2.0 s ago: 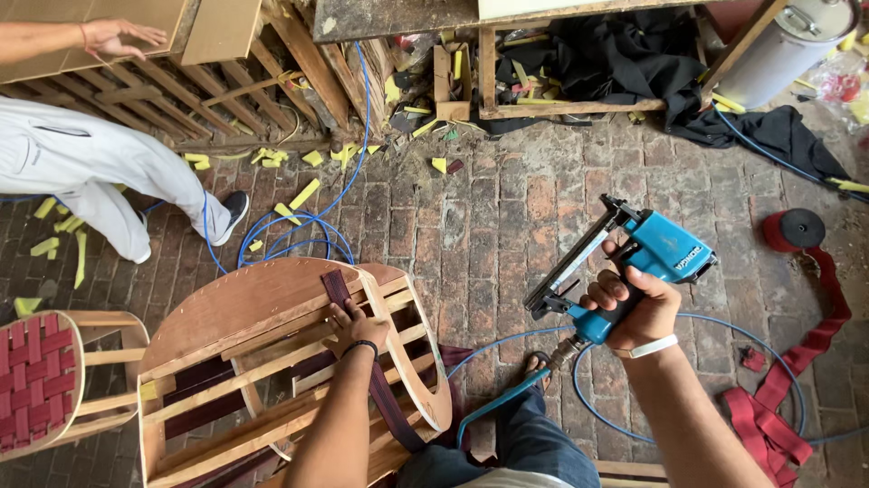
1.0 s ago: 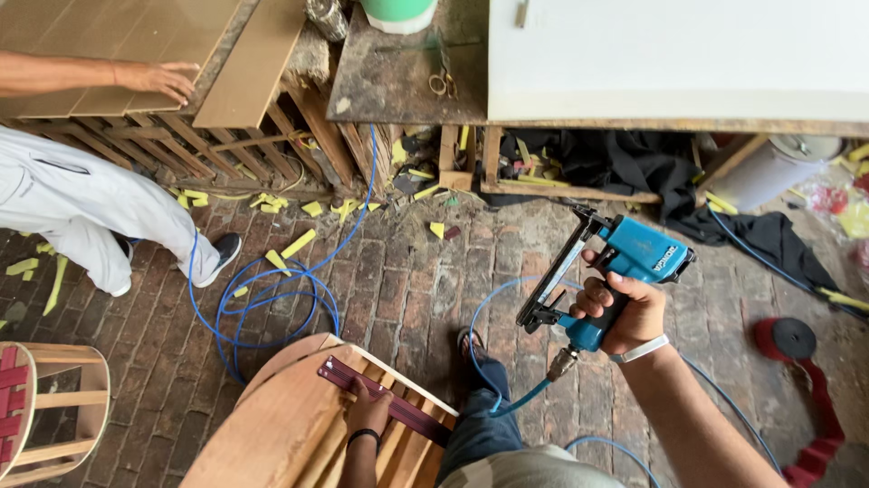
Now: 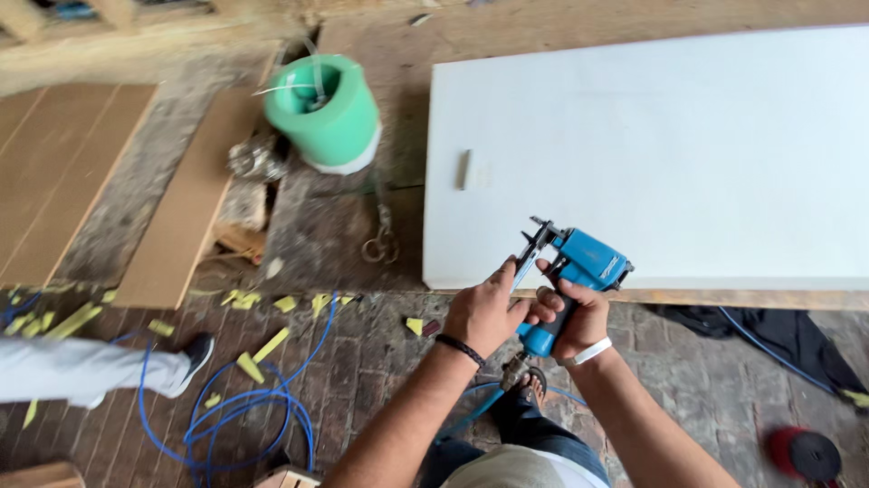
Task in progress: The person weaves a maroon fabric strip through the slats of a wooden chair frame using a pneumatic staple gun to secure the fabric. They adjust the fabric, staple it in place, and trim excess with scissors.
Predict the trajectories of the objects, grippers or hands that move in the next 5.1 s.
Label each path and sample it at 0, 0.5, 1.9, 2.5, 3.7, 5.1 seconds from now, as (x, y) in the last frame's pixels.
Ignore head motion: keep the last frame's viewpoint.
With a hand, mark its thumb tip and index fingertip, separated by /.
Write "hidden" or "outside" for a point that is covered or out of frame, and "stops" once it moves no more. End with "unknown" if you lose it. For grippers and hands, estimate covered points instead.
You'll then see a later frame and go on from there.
blue pneumatic staple gun: (568, 278) (580, 184) (687, 342) (682, 398) (755, 403) (608, 176)
strip of metal staples: (463, 169) (463, 169) (708, 270) (711, 277) (748, 321) (496, 159)
left hand: (524, 301)/(513, 262) (433, 159)/(426, 149) (704, 306)/(708, 298) (717, 294)/(698, 294) (728, 345)/(725, 334) (501, 147)/(520, 163)
right hand: (565, 282)/(542, 266) (599, 192)/(581, 174) (690, 359)/(680, 329) (689, 401)/(683, 376) (734, 415)/(736, 375) (581, 189)/(575, 170)

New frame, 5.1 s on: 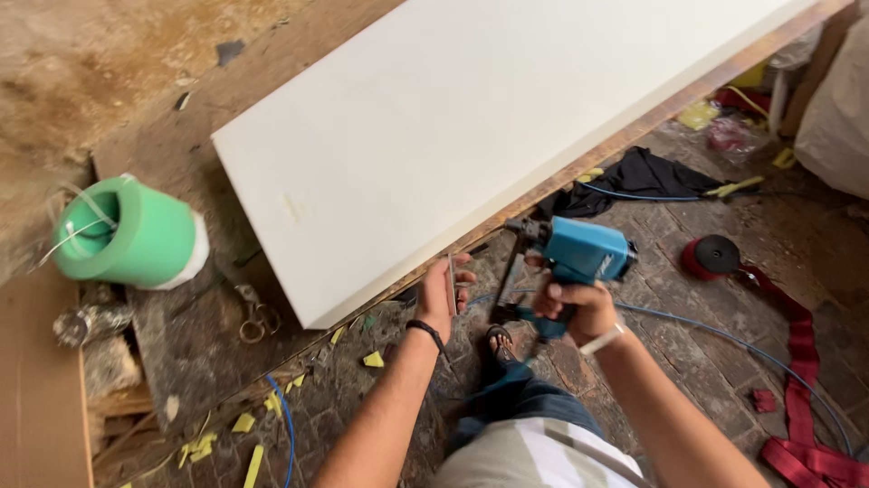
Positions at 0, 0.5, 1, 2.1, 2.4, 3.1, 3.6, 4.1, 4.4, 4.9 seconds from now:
blue pneumatic staple gun: (570, 264) (575, 242) (484, 310) outside outside outside outside outside outside outside
strip of metal staples: (451, 282) (393, 240) (359, 236) hidden hidden hidden hidden hidden hidden hidden
left hand: (447, 257)/(471, 261) (380, 235)/(386, 236) (388, 405)/(393, 397) outside outside outside outside outside outside outside
right hand: (551, 290)/(534, 264) (566, 271)/(572, 261) (499, 341)/(510, 335) outside outside outside outside outside outside outside

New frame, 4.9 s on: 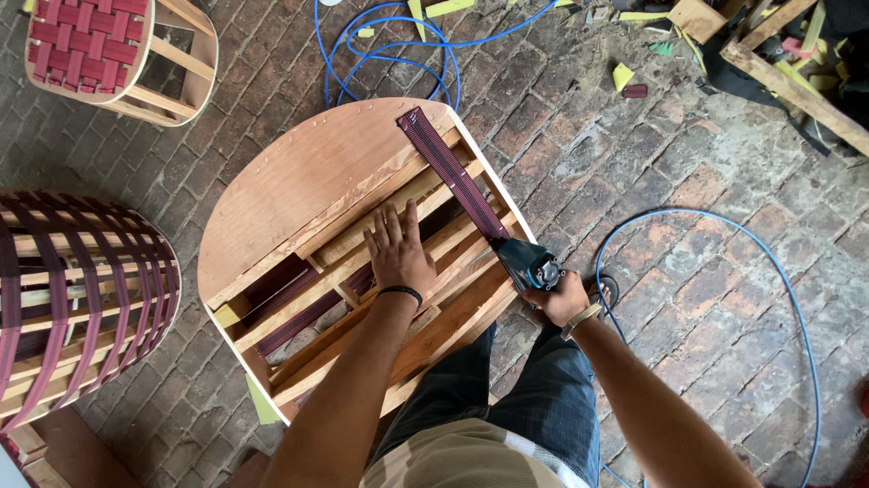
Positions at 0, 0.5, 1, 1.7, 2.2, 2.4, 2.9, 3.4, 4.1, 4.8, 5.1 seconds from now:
blue pneumatic staple gun: (530, 267) (544, 284) (485, 248) (432, 234) (458, 254) (456, 255) (454, 297) (503, 379) (545, 288) (664, 236) (749, 230)
slatted wooden chair frame: (360, 258) (323, 242) (275, 207) (253, 197) (238, 202) (234, 194) (251, 211) (266, 268) (250, 230) (207, 238) (240, 218)
left hand: (422, 251)/(407, 196) (398, 252)/(390, 237) (331, 202)/(310, 196) (297, 180)/(278, 154) (323, 213)/(309, 222) (301, 201)/(291, 214) (333, 239)/(311, 234) (325, 313)/(327, 291) (314, 322)/(300, 288) (436, 236)/(428, 206) (528, 206)/(522, 180)
right hand: (528, 296)/(537, 291) (538, 311)/(545, 308) (477, 277)/(481, 265) (425, 262)/(433, 250) (450, 280)/(456, 276) (452, 281)/(458, 273) (449, 328)/(461, 315) (493, 411)/(513, 386) (539, 333)/(564, 329) (655, 279)/(671, 278) (738, 272)/(753, 259)

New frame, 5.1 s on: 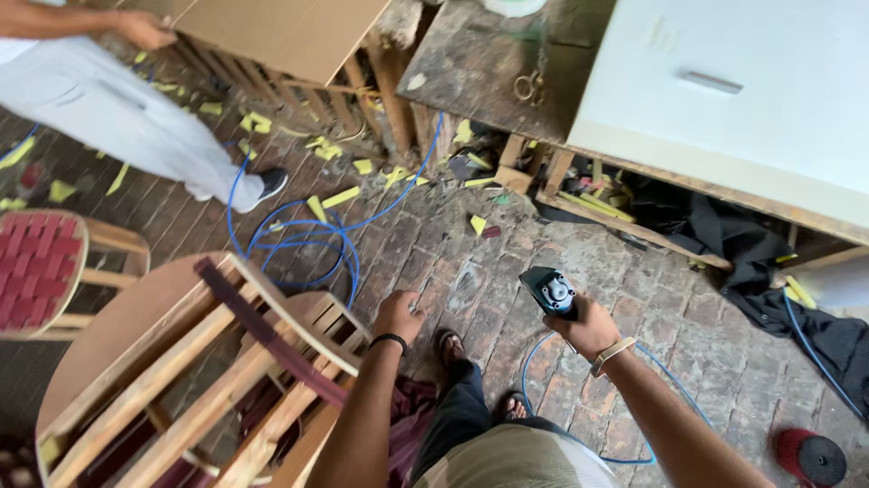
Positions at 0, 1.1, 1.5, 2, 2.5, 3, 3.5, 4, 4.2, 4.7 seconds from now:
blue pneumatic staple gun: (550, 293) (607, 61) (600, 22) hidden hidden hidden hidden hidden hidden hidden
slatted wooden chair frame: (197, 380) (197, 380) (197, 380) (337, 319) (350, 303) (353, 307) (340, 298) (325, 273) (323, 273) (308, 272)
left hand: (424, 311)/(417, 294) (480, 222)/(468, 218) (449, 229)/(436, 233) (377, 220)/(344, 245) (359, 210)/(325, 240) (367, 203)/(340, 234) (333, 184)/(306, 215) (283, 158)/(256, 187) (267, 165)/(241, 197) (274, 174)/(249, 206)
right hand: (550, 320)/(563, 309) (601, 93)/(598, 61) (583, 60)/(596, 32) (428, 168)/(413, 152) (407, 143)/(392, 137) (365, 102)/(355, 107) (337, 103)/(330, 111) (293, 108)/(288, 116) (262, 111)/(257, 122) (216, 139)/(215, 158)

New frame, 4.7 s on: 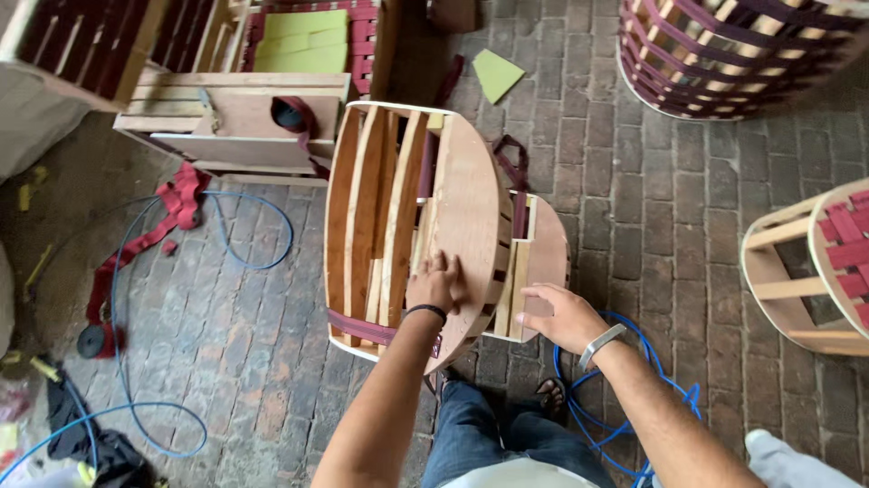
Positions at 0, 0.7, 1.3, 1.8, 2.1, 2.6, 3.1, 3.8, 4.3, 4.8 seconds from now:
slatted wooden chair frame: (428, 233) (395, 201) (412, 196) (480, 189) (510, 181) (527, 184) (519, 185) (533, 188) (541, 173) (511, 160)
maroon webbing strip: (367, 329) (367, 329) (400, 284) (488, 290) (522, 288) (545, 291) (544, 307) (565, 284) stops
left hand: (453, 314)/(455, 254) (468, 266)/(470, 244) (428, 282)/(403, 258) (502, 302)/(500, 265) (556, 296)/(551, 266) (562, 297)/(558, 279) (567, 299)/(561, 270) (471, 308)/(462, 291) (454, 331)/(449, 328) (446, 284)/(433, 276)
right hand: (521, 318)/(525, 292) (449, 241)/(467, 211) (505, 227)/(515, 189) (602, 228)/(612, 194) (637, 229)/(648, 197) (611, 220)/(633, 194) (509, 253)/(529, 227) (523, 249)/(541, 223) (537, 225)/(551, 196) (545, 199)/(555, 174)

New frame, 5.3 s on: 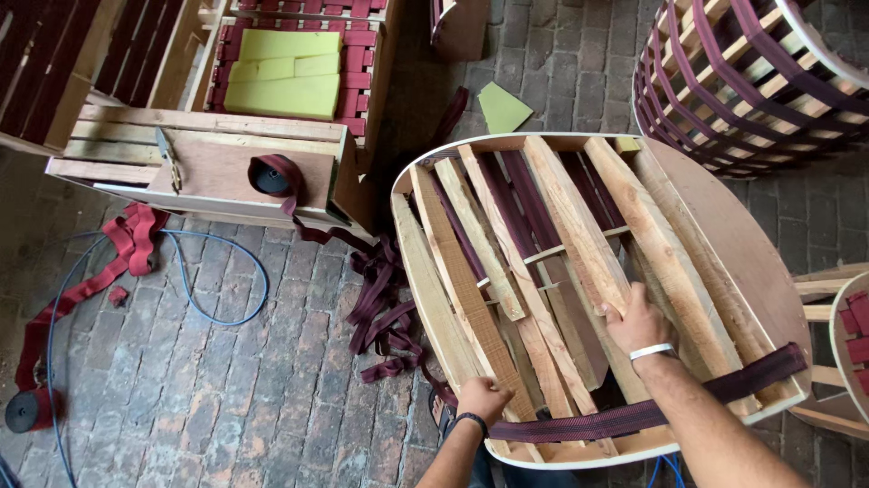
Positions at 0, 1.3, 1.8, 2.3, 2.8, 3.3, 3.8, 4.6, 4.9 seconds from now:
slatted wooden chair frame: (591, 296) (675, 202) (634, 158) (615, 115) (621, 64) (602, 78) (595, 89) (669, 44) (659, 12)
maroon webbing strip: (645, 413) (849, 182) (801, 124) (747, 17) outside outside stops
left hand: (509, 392)/(503, 398) (690, 214)/(658, 224) (664, 215)/(642, 175) (629, 103)/(614, 82) (623, 44)/(590, 17) (681, 141)/(649, 124) (650, 147)/(651, 124) (639, 19)/(636, 27) outside
right hand: (606, 305)/(631, 291) (735, 291)/(783, 233) (717, 184)/(748, 120) (713, 131)/(734, 102) (696, 53)/(702, 24) (728, 130)/(741, 77) (742, 140)/(737, 106) (767, 18)/(801, 20) outside

